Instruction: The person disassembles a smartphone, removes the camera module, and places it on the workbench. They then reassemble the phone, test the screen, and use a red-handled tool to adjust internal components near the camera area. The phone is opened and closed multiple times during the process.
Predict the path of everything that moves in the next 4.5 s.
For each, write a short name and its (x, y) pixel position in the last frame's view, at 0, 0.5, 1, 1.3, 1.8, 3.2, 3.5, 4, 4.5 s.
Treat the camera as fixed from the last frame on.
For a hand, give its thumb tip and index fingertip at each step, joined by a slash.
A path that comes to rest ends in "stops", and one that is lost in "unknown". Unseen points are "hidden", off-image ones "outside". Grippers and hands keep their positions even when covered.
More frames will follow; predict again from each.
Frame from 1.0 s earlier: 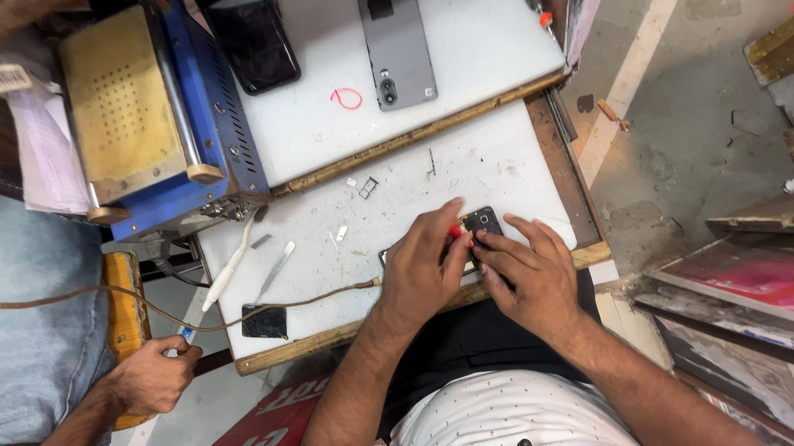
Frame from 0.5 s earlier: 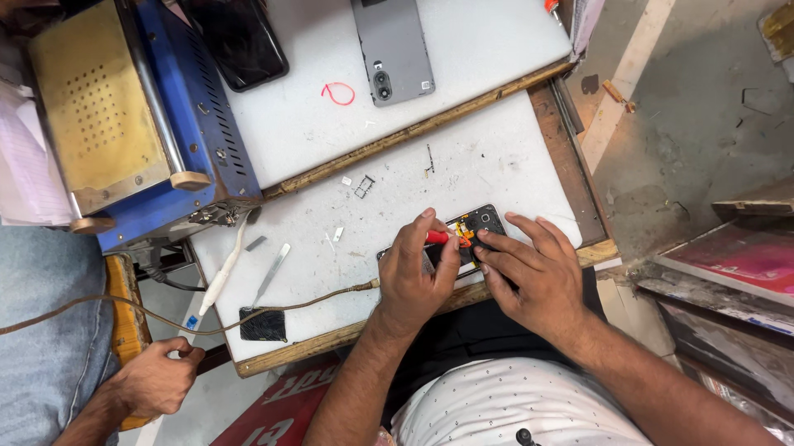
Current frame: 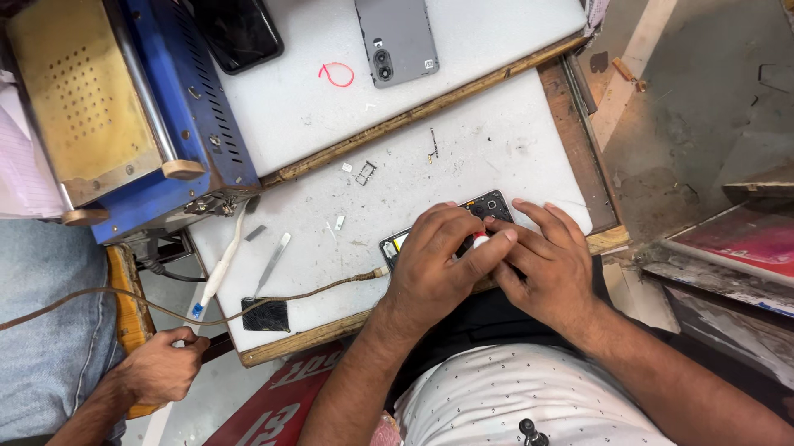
red-handled precision screwdriver: (480, 239) (480, 237) (471, 222) hidden hidden (365, 155) (367, 156) (436, 210) (465, 231)
left hand: (512, 259)/(515, 231) (496, 260)/(504, 242) (480, 241)/(501, 219) (494, 245)/(513, 223) (503, 246)/(524, 224) (377, 164)/(341, 135) (377, 162)/(347, 137) (443, 221)/(405, 177) (472, 243)/(441, 199)
right hand: (495, 256)/(491, 232) (498, 259)/(495, 238) (500, 256)/(496, 244) (502, 255)/(501, 244) (507, 253)/(505, 239) (507, 255)/(501, 243) (506, 255)/(499, 243) (515, 249)/(518, 226) (512, 259)/(514, 246)

